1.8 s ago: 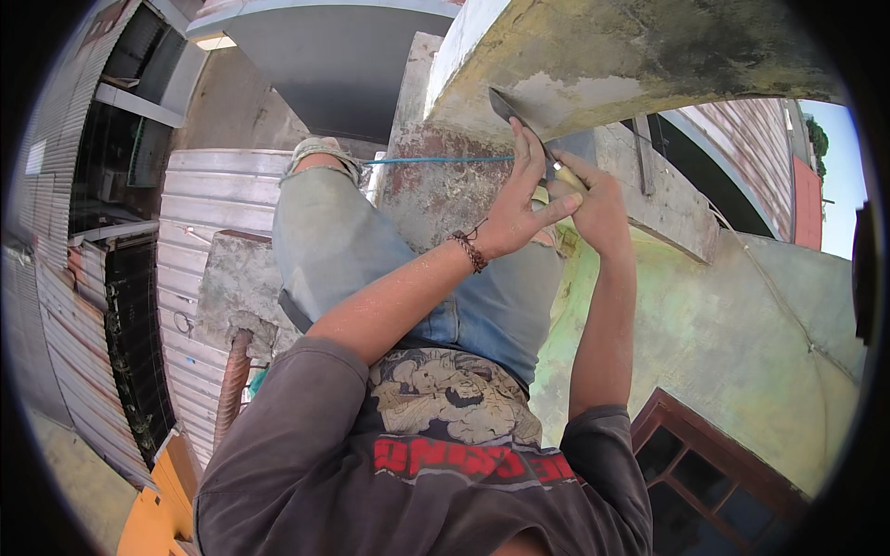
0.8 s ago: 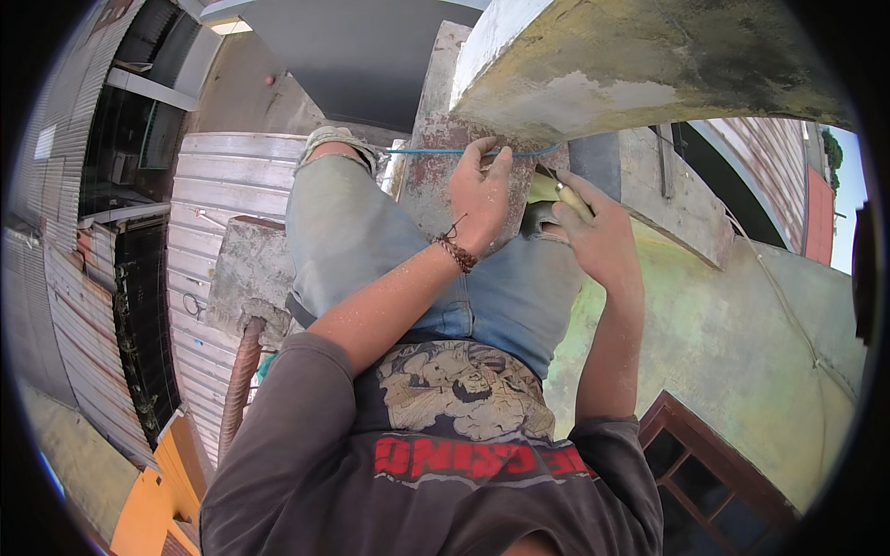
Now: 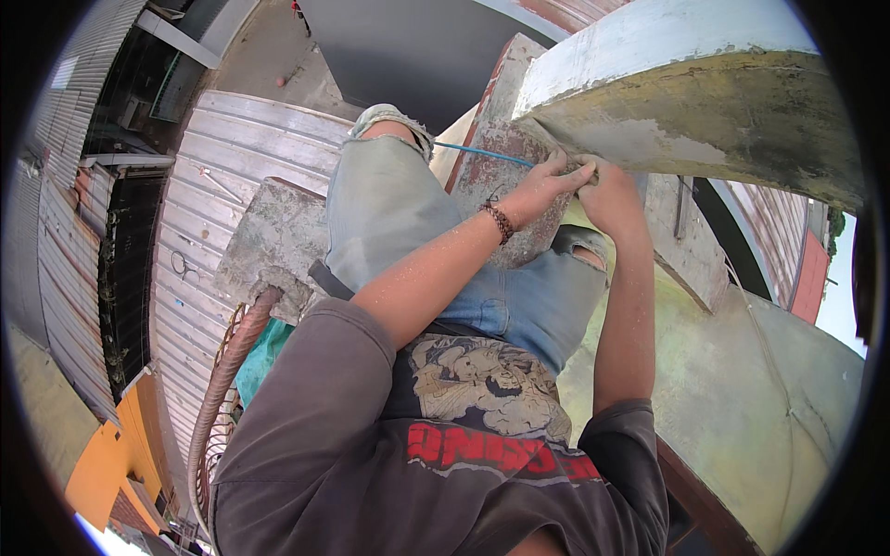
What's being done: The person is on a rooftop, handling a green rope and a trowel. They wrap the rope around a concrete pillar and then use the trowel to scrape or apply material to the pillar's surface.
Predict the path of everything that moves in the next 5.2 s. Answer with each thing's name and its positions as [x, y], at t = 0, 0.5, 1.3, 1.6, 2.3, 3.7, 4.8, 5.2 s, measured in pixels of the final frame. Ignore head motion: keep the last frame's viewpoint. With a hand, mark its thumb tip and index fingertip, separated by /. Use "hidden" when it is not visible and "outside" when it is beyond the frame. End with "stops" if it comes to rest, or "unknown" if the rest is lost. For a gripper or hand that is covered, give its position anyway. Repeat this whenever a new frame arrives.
metal scraper with pale yellow handle: [562, 153] [580, 219] [531, 259] [536, 258] [545, 254] [634, 211] [604, 246] [595, 220]
left hand: [587, 166]/[585, 167] [518, 335]/[509, 313] [493, 320]/[490, 303] [494, 319]/[490, 305] [483, 243]/[476, 223] [583, 247]/[574, 244] [568, 253]/[553, 248] [551, 268]/[539, 254]
right hand: [594, 182]/[594, 161] [582, 244]/[586, 213] [535, 292]/[547, 262] [534, 294]/[546, 265] [538, 288]/[552, 261] [659, 249]/[658, 212] [632, 266]/[630, 238] [616, 247]/[616, 239]

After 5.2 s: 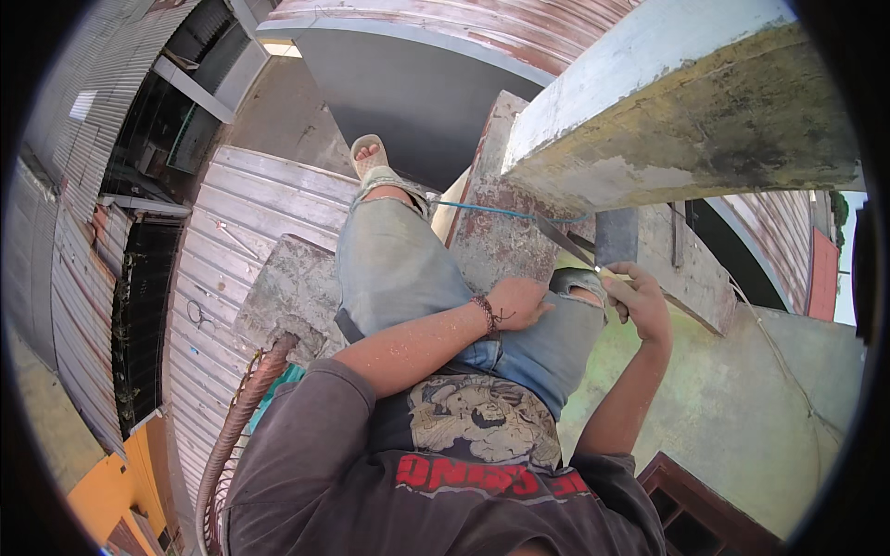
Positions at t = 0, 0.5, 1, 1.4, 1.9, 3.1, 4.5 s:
metal scraper with pale yellow handle: [584, 257] [539, 306] [561, 284] [540, 299] [533, 290] [619, 266] [624, 239]
left hand: [550, 309]/[539, 298] [513, 268]/[503, 265] [495, 268]/[494, 243] [490, 271]/[498, 247] [486, 275]/[495, 248] [533, 277]/[536, 245] unknown
right hand: [605, 279]/[607, 272] [552, 327]/[541, 329] [548, 301]/[533, 297] [527, 309]/[513, 310] [518, 305]/[504, 310] [619, 288]/[626, 275] [631, 270]/[640, 249]

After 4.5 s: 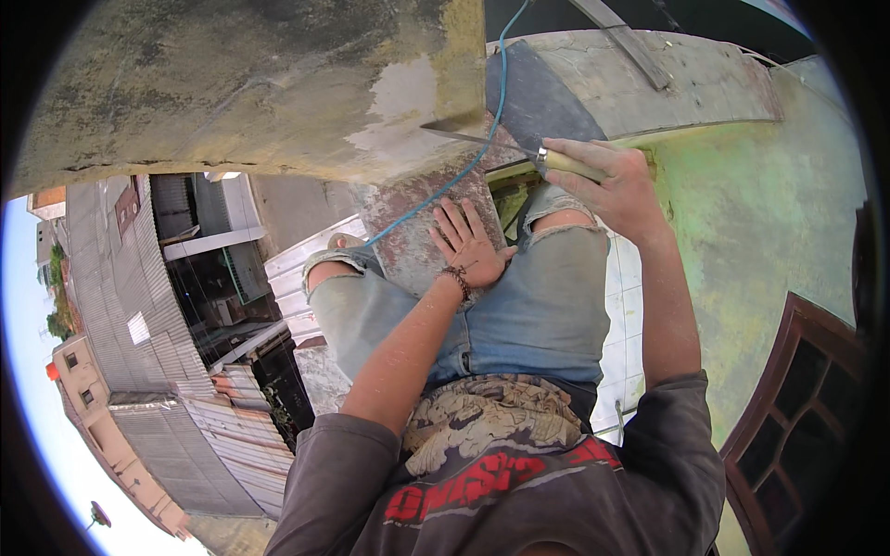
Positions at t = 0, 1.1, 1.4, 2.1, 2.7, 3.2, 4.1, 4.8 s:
metal scraper with pale yellow handle: [521, 150] [549, 141] [557, 142] [549, 147] [536, 145] [534, 144] [555, 147] [552, 142]
right hand: [559, 178]/[555, 141] [585, 176]/[583, 138] [589, 173]/[586, 137] [584, 178]/[576, 150] [570, 170]/[564, 143] [571, 166]/[564, 139] [583, 173]/[577, 144] [593, 165]/[584, 137]

